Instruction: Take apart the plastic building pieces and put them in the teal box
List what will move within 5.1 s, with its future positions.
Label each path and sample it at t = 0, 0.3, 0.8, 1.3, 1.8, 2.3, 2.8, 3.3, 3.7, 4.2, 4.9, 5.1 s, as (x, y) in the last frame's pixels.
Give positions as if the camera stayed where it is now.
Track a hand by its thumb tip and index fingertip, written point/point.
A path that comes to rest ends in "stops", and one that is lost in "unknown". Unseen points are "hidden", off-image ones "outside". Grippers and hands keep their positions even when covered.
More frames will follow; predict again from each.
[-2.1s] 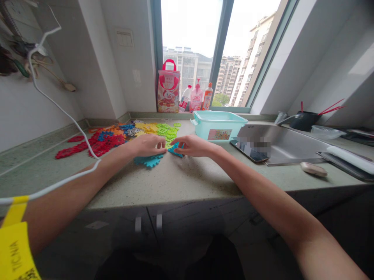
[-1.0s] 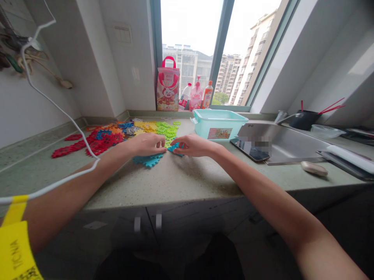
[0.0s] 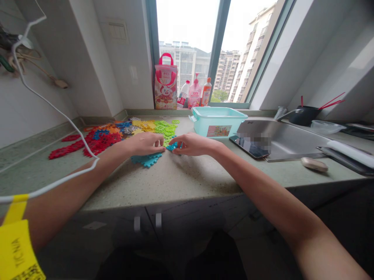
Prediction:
teal plastic building piece: hidden hidden hidden hidden (156, 154) (156, 150) (164, 138) (173, 129) (177, 132) (181, 137) (178, 141) (178, 141)
teal plastic building piece: (150, 161) (150, 161) (150, 161) (150, 161) (150, 161) (150, 161) (150, 161) (150, 161) (150, 162) (162, 152) (170, 137) (174, 128)
left hand: (166, 150)/(161, 148) (166, 150)/(161, 148) (166, 150)/(161, 148) (166, 149)/(164, 145) (164, 142)/(162, 141) (160, 155)/(156, 149) (169, 144)/(168, 131) (164, 149)/(156, 144) (151, 162)/(150, 156) (163, 152)/(157, 149) (168, 143)/(162, 141) (162, 147)/(153, 144)
right hand: (174, 152)/(169, 149) (174, 153)/(169, 149) (173, 152)/(169, 149) (179, 143)/(173, 140) (181, 135)/(177, 134) (182, 139)/(178, 136) (173, 139)/(169, 136) (180, 129)/(178, 129) (184, 131)/(181, 128) (187, 136)/(184, 134) (175, 138)/(174, 137) (179, 128)/(177, 127)

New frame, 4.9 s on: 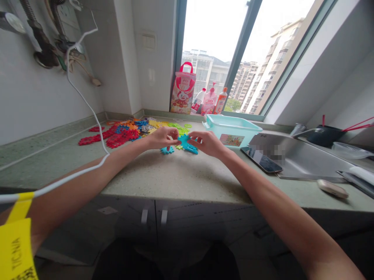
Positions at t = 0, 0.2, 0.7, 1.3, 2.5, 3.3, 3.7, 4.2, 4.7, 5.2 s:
teal plastic building piece: (183, 139) (189, 131) (193, 132) (192, 141) (190, 146) (187, 150) stops
teal plastic building piece: (167, 151) (167, 151) (169, 152) (172, 149) (176, 149) stops
left hand: (182, 145)/(176, 142) (175, 147)/(167, 144) (175, 153)/(163, 149) (174, 156)/(168, 148) (178, 157)/(175, 148) stops
right hand: (189, 141)/(187, 140) (194, 132)/(192, 130) (200, 132)/(195, 129) (198, 142)/(192, 138) (192, 146)/(186, 144) (190, 149)/(185, 148) (190, 151)/(184, 150) stops

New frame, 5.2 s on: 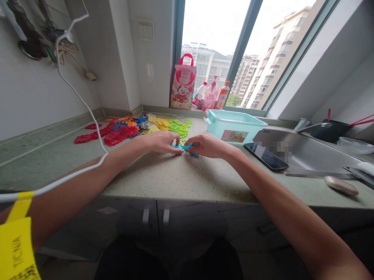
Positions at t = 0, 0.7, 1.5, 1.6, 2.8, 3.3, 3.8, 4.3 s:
teal plastic building piece: (187, 147) (187, 147) (189, 140) (189, 140) (187, 126) (185, 130) (186, 133) (187, 139)
teal plastic building piece: (178, 147) (178, 148) (177, 147) (177, 147) (181, 134) (179, 136) (180, 138) (182, 142)
left hand: (181, 153)/(178, 146) (182, 154)/(177, 146) (182, 154)/(179, 146) (182, 154)/(178, 146) (190, 142)/(178, 142) (191, 139)/(179, 144) (190, 143)/(178, 146) (189, 151)/(178, 149)
right hand: (191, 149)/(185, 148) (192, 148)/(185, 147) (193, 141)/(187, 139) (194, 141)/(187, 139) (192, 135)/(186, 135) (191, 138)/(186, 139) (191, 141)/(186, 143) (192, 146)/(186, 149)

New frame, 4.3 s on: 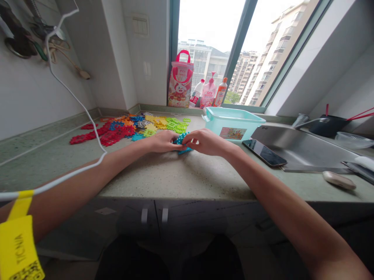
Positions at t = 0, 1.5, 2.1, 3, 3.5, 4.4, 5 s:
right hand: (190, 145)/(183, 147) (189, 148)/(183, 152) (189, 149)/(184, 153) (186, 154)/(183, 155) stops

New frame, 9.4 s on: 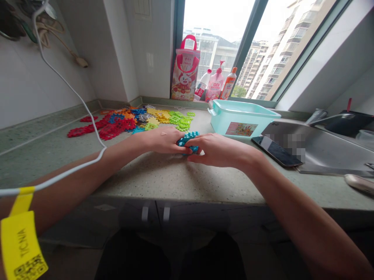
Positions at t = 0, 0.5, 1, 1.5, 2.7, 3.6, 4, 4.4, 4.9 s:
teal plastic building piece: (192, 138) (189, 135) (190, 132) (193, 132) (195, 145) stops
teal plastic building piece: (183, 142) (181, 139) (179, 138) (175, 137) (183, 134) (192, 133) (193, 134) (192, 134) (191, 137)
left hand: (190, 153)/(181, 149) (189, 150)/(179, 147) (183, 145)/(181, 139) (178, 145)/(177, 137) (186, 142)/(194, 126) (190, 151)/(194, 125) (190, 149)/(185, 138) (189, 150)/(184, 140) (188, 150)/(184, 142)
right hand: (191, 158)/(188, 156) (190, 149)/(185, 148) (198, 135)/(190, 136) (200, 135)/(192, 135) (187, 131)/(195, 125) (199, 129)/(194, 125) (197, 128)/(194, 126) (197, 128)/(193, 126) (196, 131)/(191, 129)

